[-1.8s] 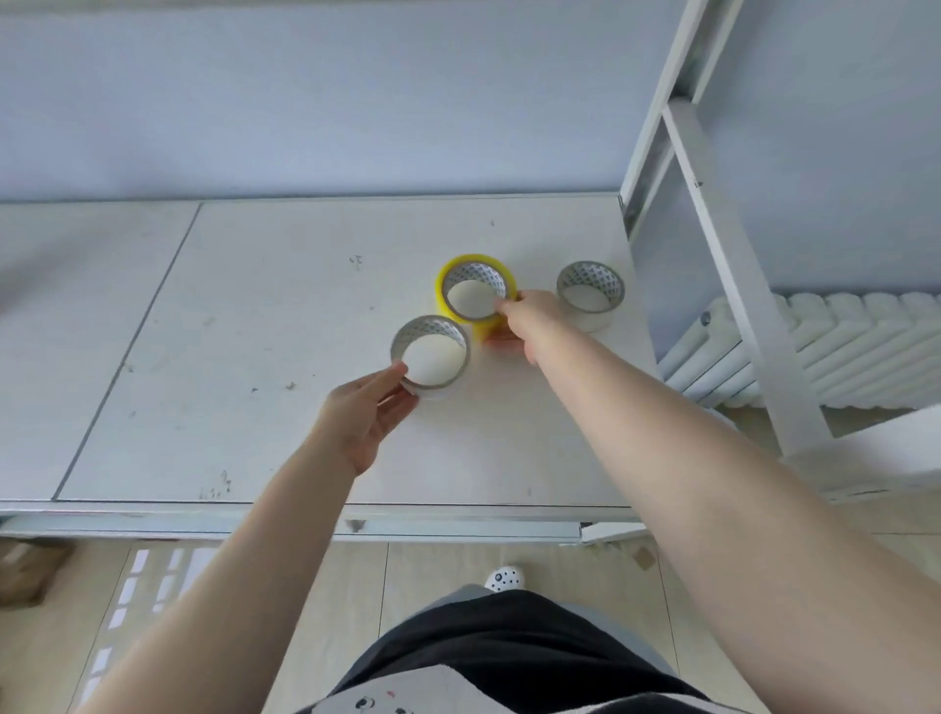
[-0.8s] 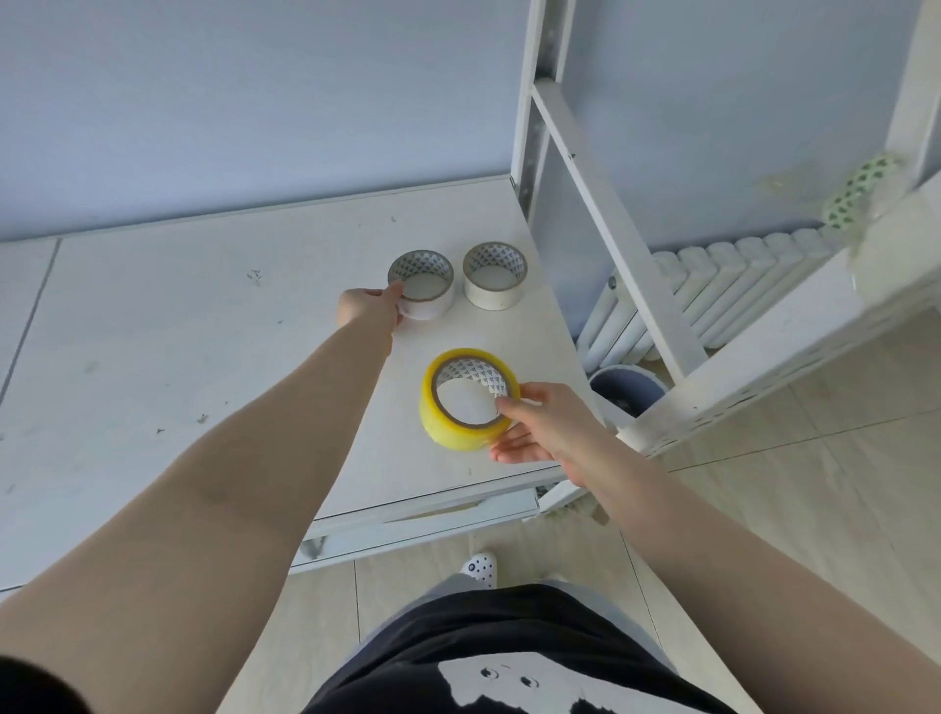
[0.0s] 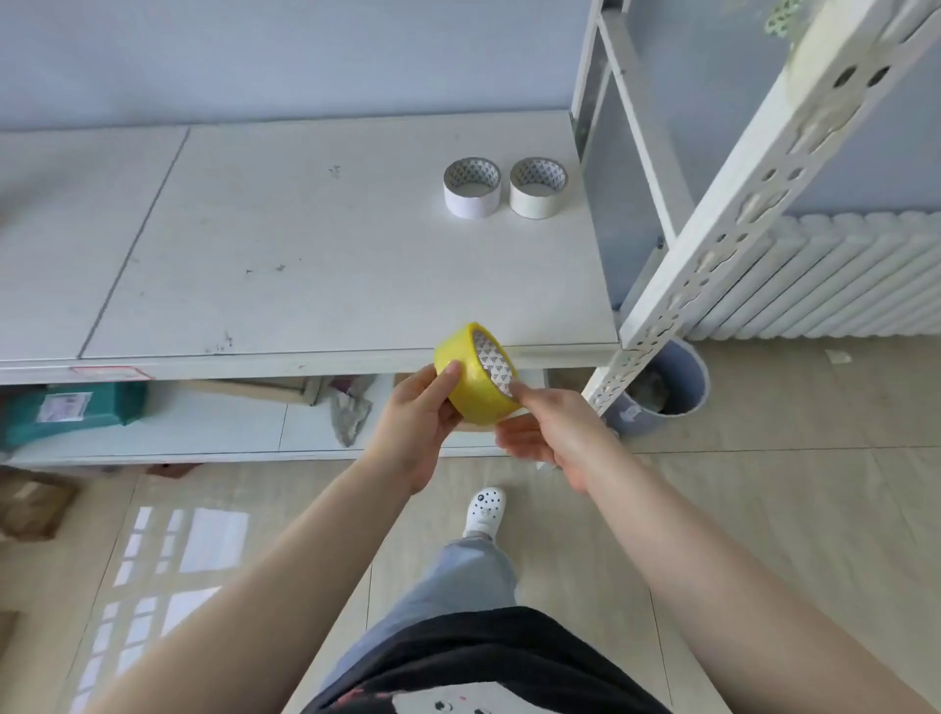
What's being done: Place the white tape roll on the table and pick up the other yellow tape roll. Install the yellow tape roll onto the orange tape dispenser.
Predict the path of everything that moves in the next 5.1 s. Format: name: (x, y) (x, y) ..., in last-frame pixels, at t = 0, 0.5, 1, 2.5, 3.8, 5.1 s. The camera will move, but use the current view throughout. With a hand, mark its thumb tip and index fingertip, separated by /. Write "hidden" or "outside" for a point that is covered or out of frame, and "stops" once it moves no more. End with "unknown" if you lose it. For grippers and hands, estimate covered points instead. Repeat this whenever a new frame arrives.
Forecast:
yellow tape roll: (478, 374) (336, 562) outside outside outside outside
left hand: (457, 367)/(478, 371) (304, 545)/(333, 542) outside outside outside outside
right hand: (506, 383)/(498, 405) (354, 596)/(381, 522) outside outside outside outside

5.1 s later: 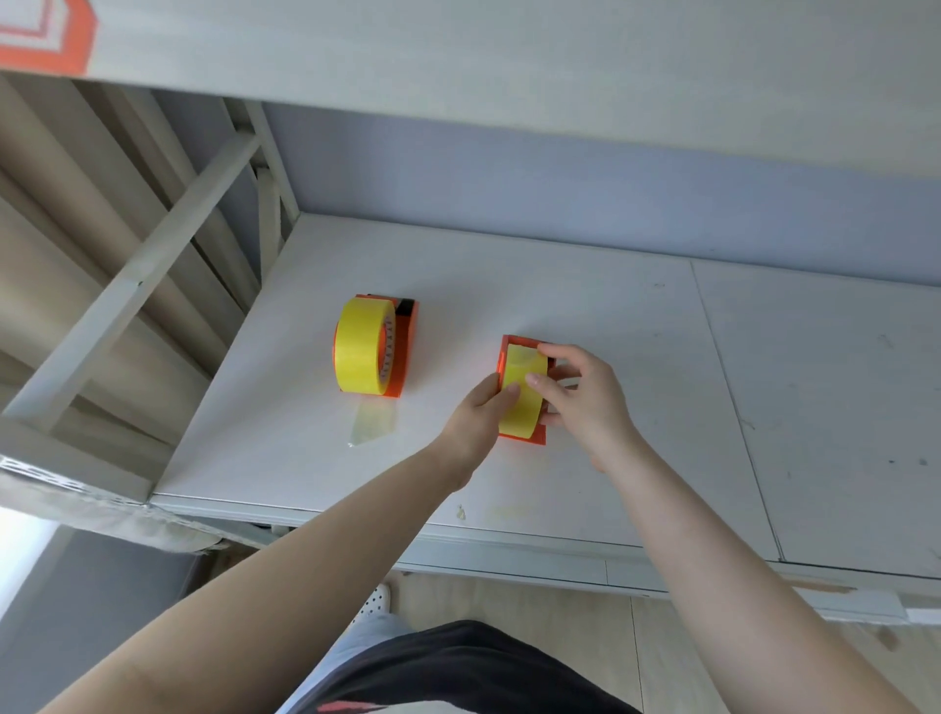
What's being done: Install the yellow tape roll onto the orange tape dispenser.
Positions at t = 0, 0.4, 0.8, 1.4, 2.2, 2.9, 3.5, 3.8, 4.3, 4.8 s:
yellow tape roll: (522, 390) (521, 393) (516, 402) (510, 410) (506, 418) (506, 421) (498, 428) (497, 432) (494, 431) (462, 424)
orange tape dispenser: (525, 387) (527, 394) (523, 397) (522, 404) (518, 409) (518, 407) (513, 414) (514, 415) (519, 422) (498, 421)
left hand: (516, 385)/(532, 383) (519, 356)/(517, 399) (511, 361)/(518, 398) (515, 378)/(521, 401) (513, 385)/(515, 402) (516, 387)/(509, 406) (502, 401)/(504, 405) (505, 408)/(507, 412) (508, 416)/(506, 428) (480, 390)/(469, 428)
right hand: (529, 376)/(536, 348) (525, 355)/(522, 347) (515, 349)/(517, 354) (522, 340)/(522, 365) (520, 366)/(526, 354) (526, 369)/(527, 367) (558, 396)/(565, 378) (568, 388)/(578, 367) (573, 348)/(591, 325) (642, 311)/(663, 294)

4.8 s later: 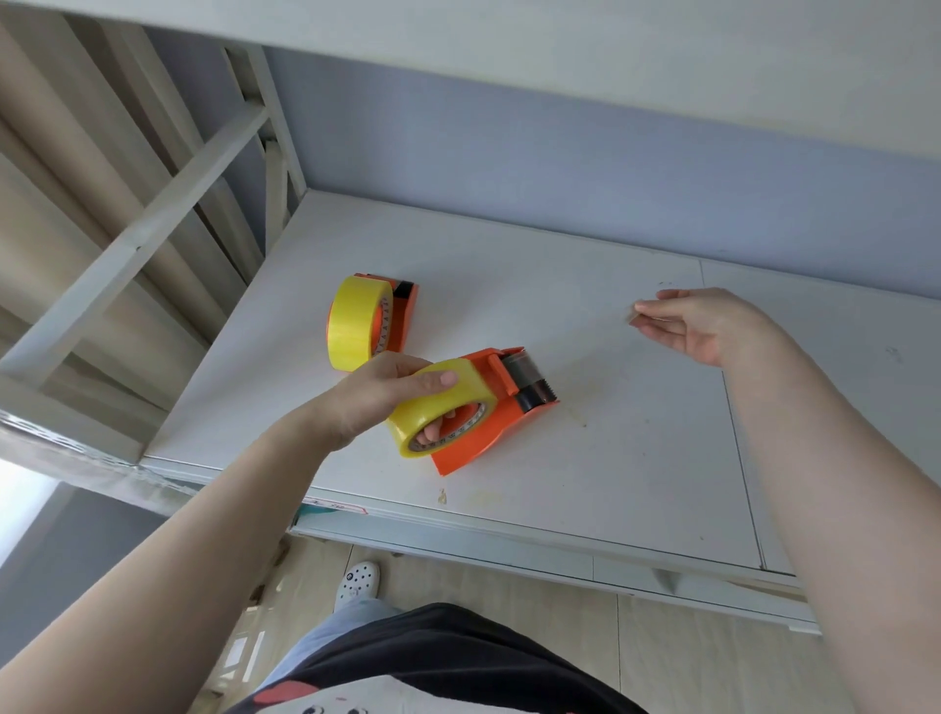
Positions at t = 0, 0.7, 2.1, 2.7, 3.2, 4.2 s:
yellow tape roll: (443, 408) (420, 328) (496, 348) stops
orange tape dispenser: (482, 408) (467, 324) (502, 339) (496, 346) stops
left hand: (462, 375)/(449, 413) (405, 287)/(430, 298) (501, 323)/(511, 333) (498, 329)/(507, 337) (497, 328)/(505, 336) (480, 329)/(465, 340)
right hand: (639, 307)/(663, 291) (607, 374)/(619, 361) (468, 418)/(470, 422) (465, 418)/(467, 424) (511, 388)/(510, 411) (488, 338)/(486, 361)

